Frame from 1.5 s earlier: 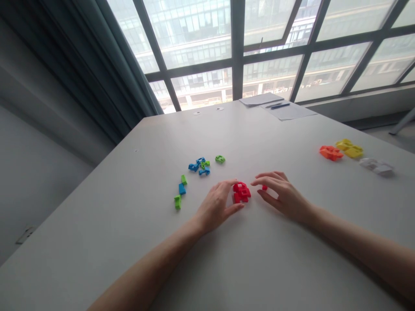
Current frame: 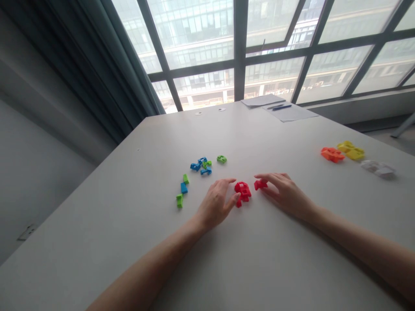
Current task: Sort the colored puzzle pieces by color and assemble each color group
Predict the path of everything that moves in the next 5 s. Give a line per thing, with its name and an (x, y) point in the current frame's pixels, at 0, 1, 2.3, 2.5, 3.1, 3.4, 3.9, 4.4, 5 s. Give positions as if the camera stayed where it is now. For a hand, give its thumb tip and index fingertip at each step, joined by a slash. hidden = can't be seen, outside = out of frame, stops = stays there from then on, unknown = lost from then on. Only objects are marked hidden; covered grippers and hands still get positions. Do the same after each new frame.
single red puzzle piece: (261, 184) (253, 207) (247, 203) (247, 203) (248, 203) (248, 205) (249, 207) (249, 209) (251, 221)
right hand: (263, 186)/(255, 180) (256, 209)/(253, 208) (253, 204)/(250, 201) (253, 205)/(250, 200) (252, 205)/(249, 198) (253, 207)/(253, 203) (253, 209)/(256, 206) (257, 213)/(261, 212) (255, 220)/(251, 213)

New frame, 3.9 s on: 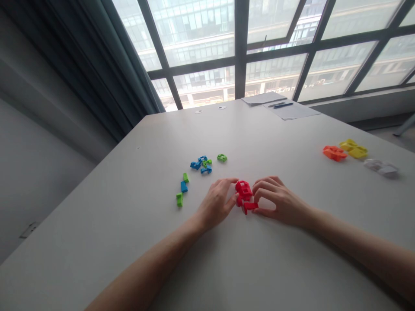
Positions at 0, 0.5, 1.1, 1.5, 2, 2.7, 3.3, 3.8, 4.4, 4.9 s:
red puzzle piece cluster: (243, 192) (243, 192) (243, 192) (244, 192) (244, 193) (245, 193) (246, 195) (246, 195) (246, 195) (261, 181)
single red puzzle piece: (250, 206) (250, 208) (252, 221) (253, 206) (250, 200) (249, 200) hidden hidden hidden hidden
left hand: (236, 195)/(240, 183) (236, 195)/(240, 184) (236, 195)/(240, 184) (236, 195)/(241, 184) (237, 195)/(241, 184) (238, 196)/(241, 185) (229, 186)/(233, 178) (220, 183)/(226, 181) stops
right hand: (254, 209)/(257, 205) (257, 213)/(261, 211) (256, 220)/(252, 213) (255, 210)/(255, 205) (253, 203)/(255, 201) (255, 203)/(254, 197) (251, 206)/(246, 178) (255, 210)/(245, 178) (247, 207)/(238, 178) (262, 192)/(253, 168)

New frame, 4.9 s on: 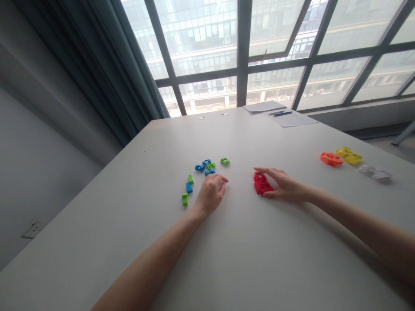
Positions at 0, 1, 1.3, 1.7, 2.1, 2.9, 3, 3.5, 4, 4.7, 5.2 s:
red puzzle piece cluster: (262, 184) (268, 179) (268, 179) (268, 179) (268, 179) (291, 176) (302, 172) (313, 160) stops
left hand: (222, 185)/(228, 183) (228, 195)/(233, 185) (226, 199)/(231, 188) (226, 200)/(232, 189) (225, 199)/(232, 189) (225, 199)/(232, 189) (225, 199)/(232, 189) (225, 200)/(232, 189) (225, 200)/(231, 189) (217, 194)/(221, 182) (215, 188)/(215, 175)
right hand: (263, 194)/(255, 171) (286, 176)/(279, 171) (286, 177)/(279, 171) (286, 176)/(280, 170) (277, 184)/(271, 166) (295, 183)/(277, 165) (304, 179)/(287, 162) (318, 164)/(302, 154) (297, 167)/(287, 154) (260, 181)/(251, 176) (261, 181)/(251, 176)

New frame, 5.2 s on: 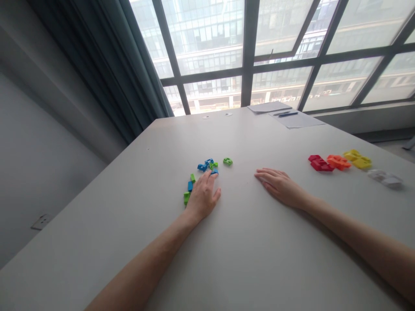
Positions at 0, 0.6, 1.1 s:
blue puzzle piece: (213, 174) (219, 183) (221, 187)
left hand: (218, 188)/(218, 175) (217, 188)/(222, 179) (221, 191)/(225, 182)

